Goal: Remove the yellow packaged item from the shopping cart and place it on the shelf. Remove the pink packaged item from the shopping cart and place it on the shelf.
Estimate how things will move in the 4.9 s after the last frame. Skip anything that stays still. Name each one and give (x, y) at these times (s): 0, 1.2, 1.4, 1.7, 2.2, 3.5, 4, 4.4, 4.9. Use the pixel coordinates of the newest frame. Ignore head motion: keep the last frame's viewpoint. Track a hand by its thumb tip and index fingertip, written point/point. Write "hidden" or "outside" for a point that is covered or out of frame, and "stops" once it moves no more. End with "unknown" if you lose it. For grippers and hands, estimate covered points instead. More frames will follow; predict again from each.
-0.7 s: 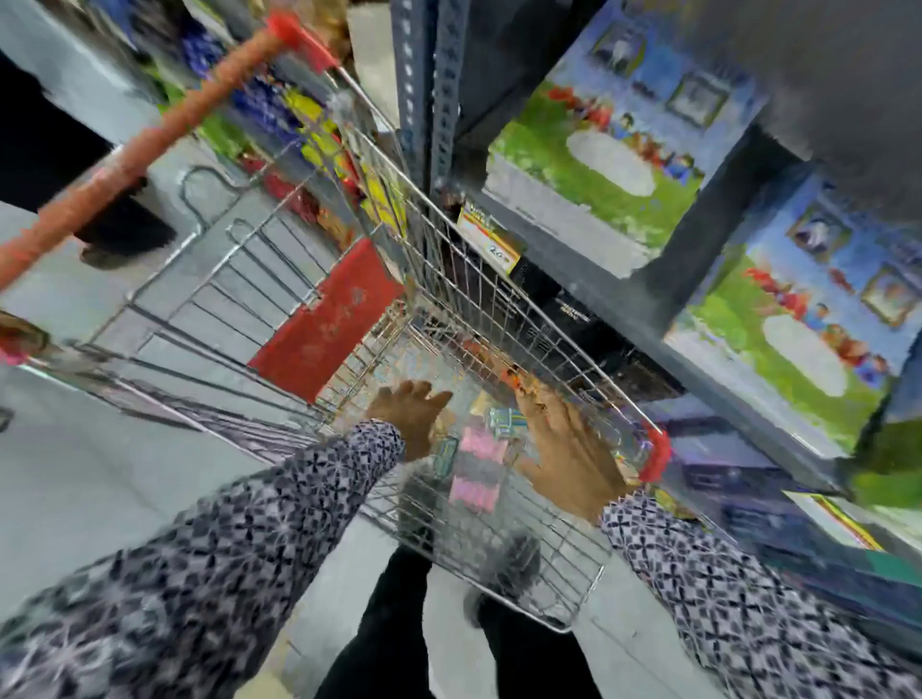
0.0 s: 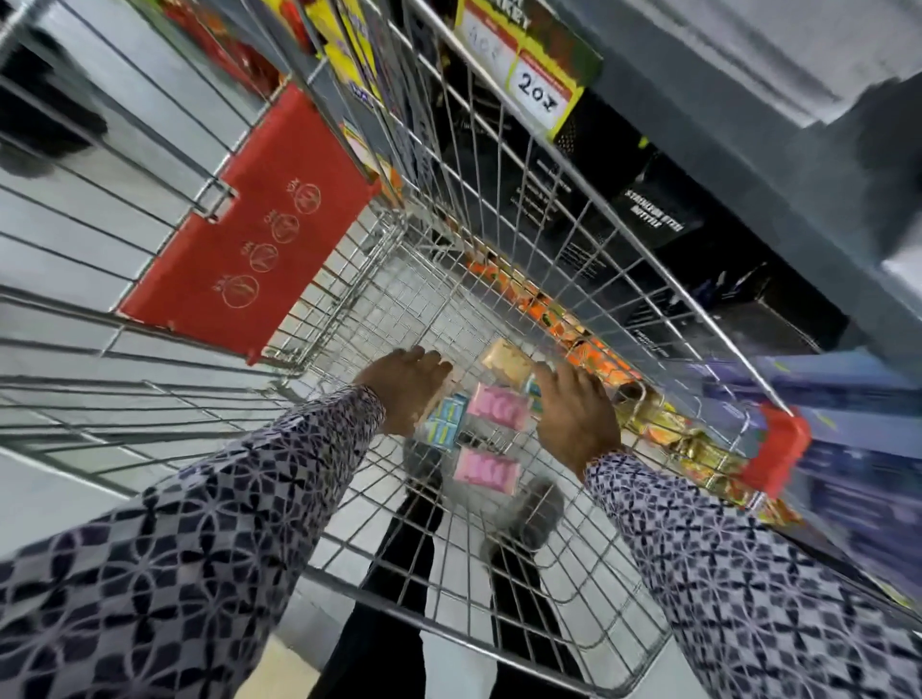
yellow eraser pack: (436, 393) (555, 399) hidden hidden hidden hidden hidden hidden hidden
yellow eraser pack: (507, 362) (736, 450) hidden hidden hidden hidden hidden hidden hidden
pink eraser pack: (487, 470) (487, 470) (487, 470) (487, 470) (487, 470) (487, 470) (510, 466) (550, 460) (735, 432)
pink eraser pack: (498, 406) (498, 406) (498, 406) (498, 406) (498, 406) (498, 406) (498, 406) (497, 416) outside
left hand: (413, 421)/(441, 360) (526, 506)/(598, 245) unknown
right hand: (553, 423)/(546, 374) (711, 517)/(783, 311) unknown

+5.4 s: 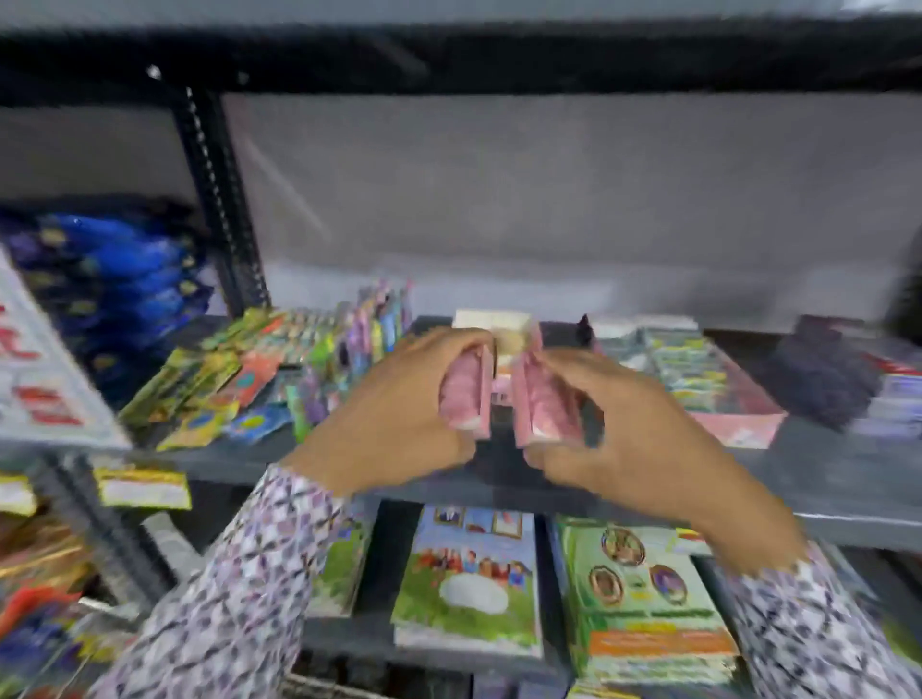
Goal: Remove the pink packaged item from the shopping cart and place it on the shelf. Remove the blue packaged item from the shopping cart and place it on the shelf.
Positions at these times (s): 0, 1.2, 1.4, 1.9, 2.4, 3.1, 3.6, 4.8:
pink eraser pack: (467, 389) (479, 328) stops
pink eraser pack: (545, 401) (520, 329) stops
blue striped packet: outside outside outside outside outside (442, 509) (648, 358) (659, 369)
blue striped packet: outside outside outside outside outside (563, 538) (738, 357) (700, 372)
left hand: (466, 441)/(493, 340) (439, 410)/(438, 361) (329, 614)/(322, 547) outside outside (435, 541)/(425, 502) (661, 344)/(634, 334) (672, 368)/(648, 346)
right hand: (527, 446)/(520, 361) (481, 424)/(497, 352) (400, 621)/(394, 541) outside outside (532, 573)/(585, 574) (723, 367)/(721, 327) (700, 369)/(691, 372)

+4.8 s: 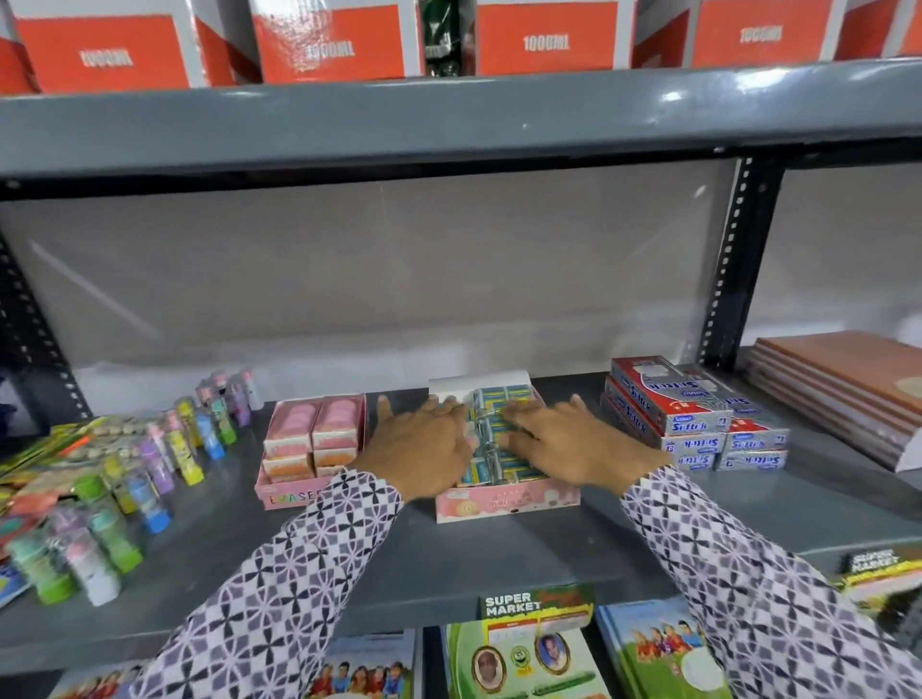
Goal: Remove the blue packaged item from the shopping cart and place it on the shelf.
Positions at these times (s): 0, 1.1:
left hand: (478, 439)/(468, 415) (275, 419)/(177, 287)
right hand: (504, 436)/(509, 436) (420, 434)/(458, 303)

